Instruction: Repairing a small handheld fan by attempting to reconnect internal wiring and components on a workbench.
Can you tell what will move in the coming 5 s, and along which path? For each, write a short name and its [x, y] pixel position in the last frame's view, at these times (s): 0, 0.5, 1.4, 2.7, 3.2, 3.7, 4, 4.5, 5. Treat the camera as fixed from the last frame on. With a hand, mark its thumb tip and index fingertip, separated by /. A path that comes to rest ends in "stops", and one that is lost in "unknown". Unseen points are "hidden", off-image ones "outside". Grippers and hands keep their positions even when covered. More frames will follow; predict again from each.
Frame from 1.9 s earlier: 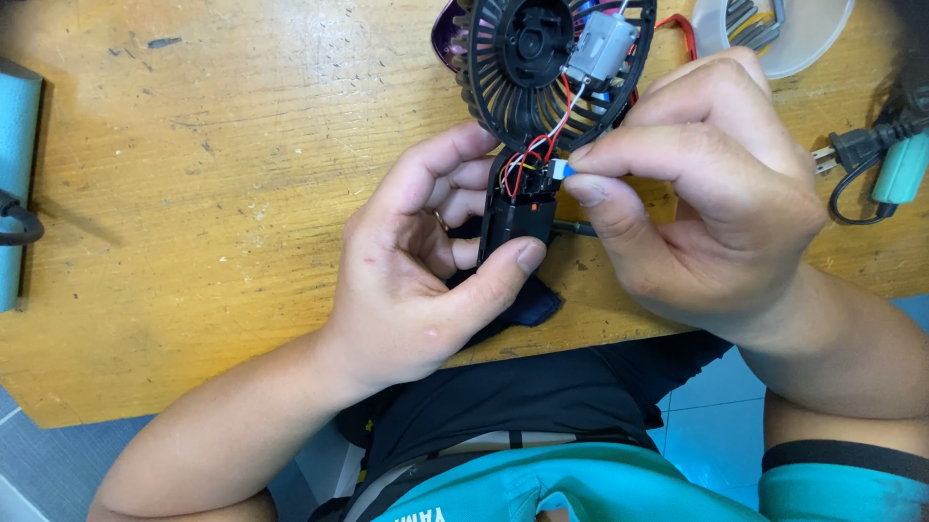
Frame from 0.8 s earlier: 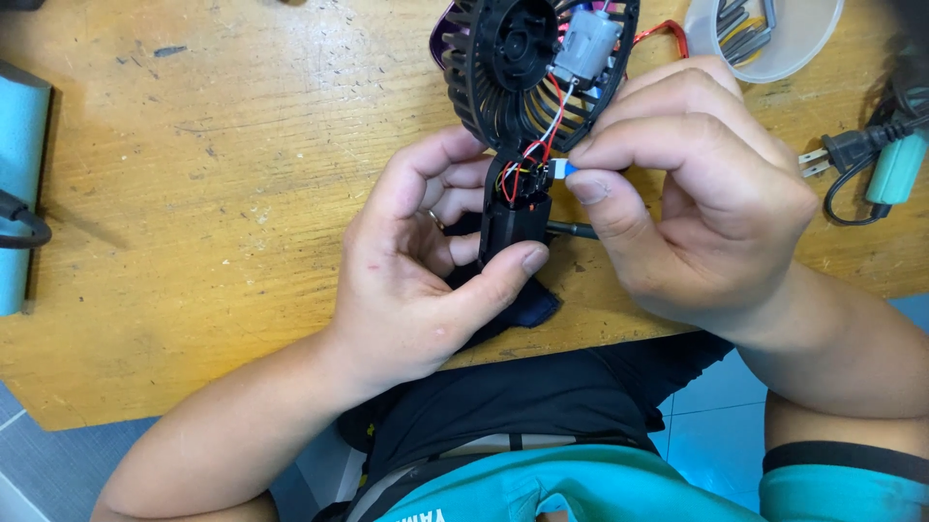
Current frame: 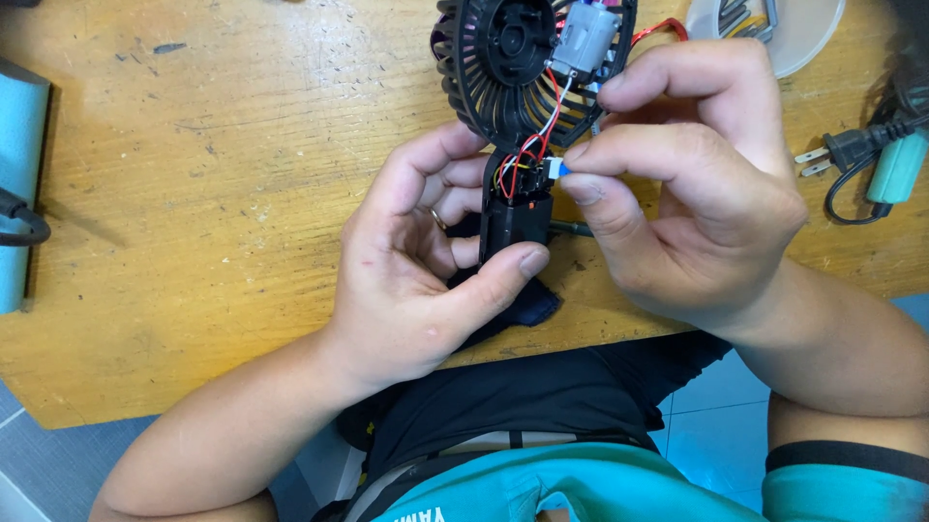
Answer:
black handheld fan housing: [523, 104] [523, 106] [524, 106] [525, 105] [525, 102] [529, 101] [529, 100] [532, 103] [543, 101]
small gray DC motor: [585, 38] [584, 39] [586, 41] [586, 45] [585, 43] [588, 45] [586, 44] [590, 50] [595, 75]
blue and white push switch: [556, 168] [556, 170] [556, 170] [557, 170] [555, 181] [569, 169] [578, 161] [582, 160] [587, 189]
left hand: [533, 265]/[481, 140] [533, 264]/[481, 140] [533, 265]/[484, 139] [531, 265]/[483, 141] [533, 260]/[483, 141] [536, 262]/[485, 141] [538, 261]/[486, 139] [543, 263]/[493, 143] [532, 257]/[503, 148]
right hand: [585, 178]/[581, 149] [588, 180]/[584, 150] [585, 176]/[581, 151] [592, 184]/[580, 153] [591, 195]/[580, 166] [601, 175]/[594, 152] [606, 158]/[606, 147] [607, 159]/[608, 148] [673, 92]/[678, 91]

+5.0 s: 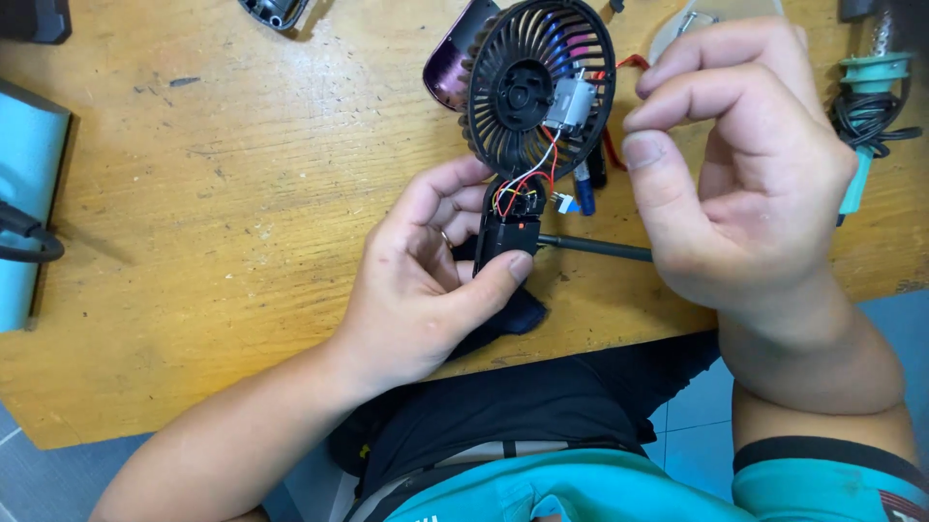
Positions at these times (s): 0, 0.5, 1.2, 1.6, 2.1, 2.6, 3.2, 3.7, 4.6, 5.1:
black handheld fan housing: [525, 128] [526, 137] [525, 137] [528, 151] [531, 160] [540, 166] [497, 135] stops
small gray DC motor: [570, 104] [564, 111] [591, 144] [549, 146] [545, 142] [553, 147] [484, 114] [488, 110] [495, 107] [495, 107]
blue and white push switch: [568, 204] [563, 206] [548, 211] [561, 222] [568, 218] [570, 223] [537, 187] stops
left hand: [520, 267]/[491, 169] [534, 260]/[496, 169] [528, 247]/[505, 168] [538, 264]/[517, 180] [547, 272]/[520, 188] [549, 273]/[526, 190] [535, 254]/[486, 184] stops
right hand: [637, 119]/[641, 118] [587, 130]/[593, 56] [582, 151]/[622, 118] [559, 147]/[558, 148] [556, 132]/[548, 154] [548, 153]/[617, 59] [538, 184]/[553, 176] [540, 187]/[561, 187] [549, 183]/[560, 186] [545, 189]/[556, 181]

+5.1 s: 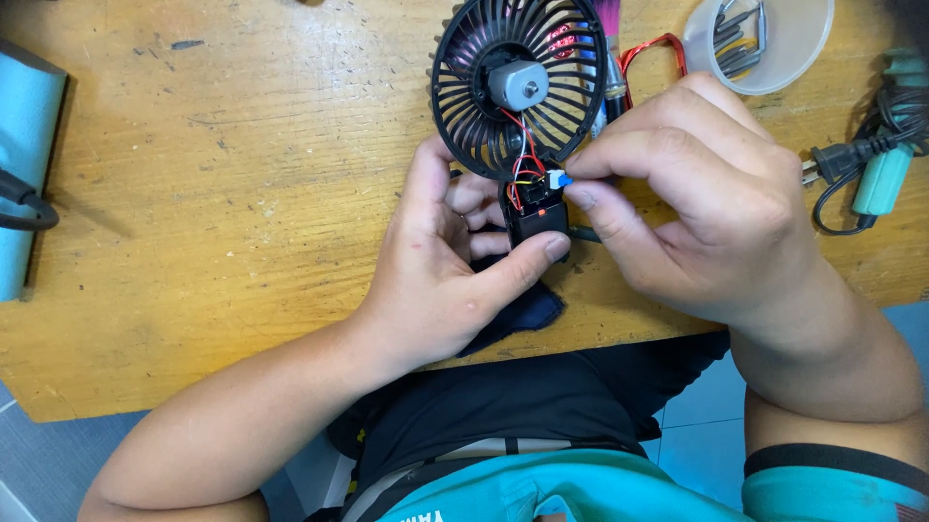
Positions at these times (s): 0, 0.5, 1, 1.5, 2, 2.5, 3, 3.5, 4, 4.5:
small gray DC motor: [517, 84] [520, 86] [513, 83] [517, 89] [528, 86] [531, 83] [538, 86] [542, 76] [531, 77] [527, 78]
blue and white push switch: [557, 180] [564, 176] [573, 170] [564, 177] [578, 168] [584, 163] [589, 161] [560, 194] [560, 198] [568, 196]
right hand: [567, 175]/[579, 167] [574, 168]/[583, 168] [589, 161]/[597, 166] [581, 162]/[587, 175] [599, 159]/[606, 161] [605, 160]/[607, 160] [610, 177]/[643, 183] [590, 219]/[594, 222] [584, 220]/[591, 222] [591, 209]/[595, 217]

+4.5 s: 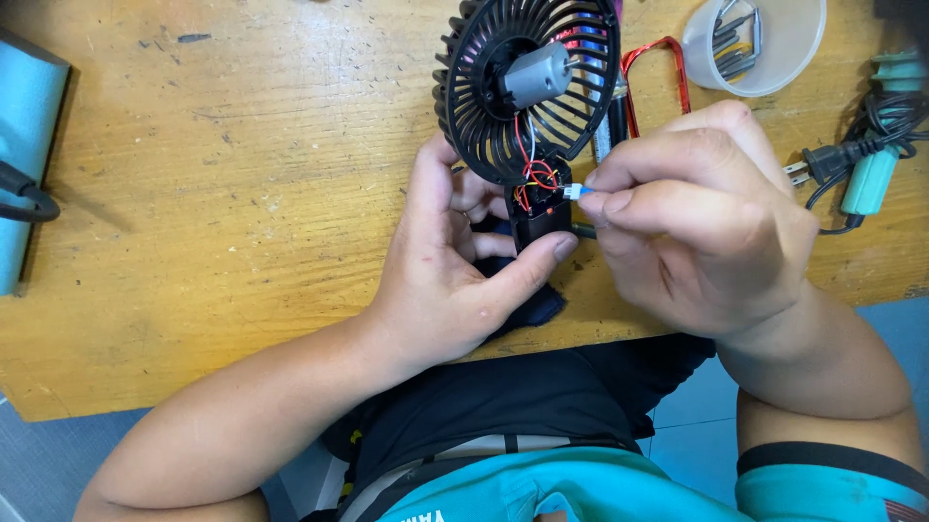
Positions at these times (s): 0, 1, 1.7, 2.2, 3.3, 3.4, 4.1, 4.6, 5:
black handheld fan housing: [530, 117] [517, 124] [517, 127] [532, 117] [550, 126] [548, 126] [552, 126] stops
small gray DC motor: [536, 75] [522, 81] [552, 102] [565, 97] [584, 108] stops
blue and white push switch: [575, 191] [569, 193] [566, 204] [584, 183] [580, 207] [581, 205] [574, 210] [570, 215] [568, 215]
left hand: [567, 247]/[507, 159] [569, 262]/[491, 170] [571, 264]/[487, 163] [565, 260]/[501, 161] [569, 288]/[498, 142] [571, 289]/[500, 140] stops
right hand: [598, 204]/[601, 212] [585, 193]/[634, 192] [579, 206]/[623, 215] [608, 192]/[681, 188] [598, 211]/[673, 212] [601, 205]/[685, 198] [589, 216]/[659, 234] [575, 230]/[632, 261] [577, 240]/[599, 250]

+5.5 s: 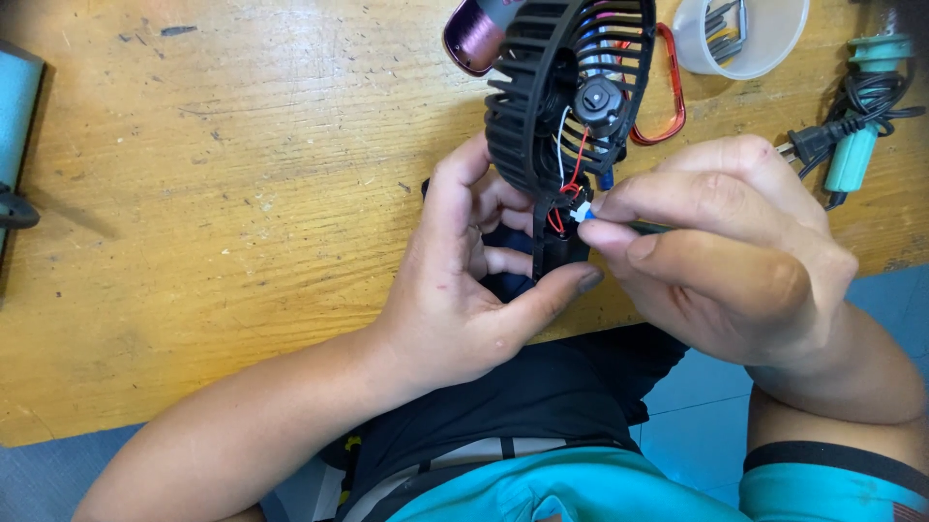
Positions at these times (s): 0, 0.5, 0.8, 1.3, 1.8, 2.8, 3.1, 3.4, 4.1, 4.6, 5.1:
black handheld fan housing: [565, 128] [550, 150] [560, 148] [522, 117] [511, 108] [539, 102] [542, 105] [536, 107] [549, 117] [548, 109] [535, 108]
small gray DC motor: [599, 103] [595, 141] [600, 139] [568, 106] [551, 98] [570, 87] [573, 86] [567, 79] [585, 93] [585, 83] [584, 106]
blue and white push switch: [582, 212] [580, 225] [580, 215] [554, 204] [549, 192] [555, 209] [572, 206] [577, 202] [592, 213] [607, 209] [553, 184]
left hand: [584, 278]/[515, 134] [567, 270]/[506, 167] [572, 259]/[508, 154] [552, 244]/[505, 163] [549, 229]/[498, 153] [555, 234]/[484, 124] [557, 234]/[495, 130] [550, 233]/[485, 131] [562, 249]/[501, 142] [559, 245]/[492, 127] [546, 211]/[507, 135]
right hand: [596, 235]/[606, 239] [593, 255]/[653, 280] [586, 253]/[638, 280] [591, 201]/[611, 160] [572, 205]/[589, 171] [589, 195]/[599, 167] [608, 213]/[603, 171] [611, 200]/[617, 169] [595, 262]/[639, 210] [631, 230]/[624, 194] [590, 117]/[593, 75]

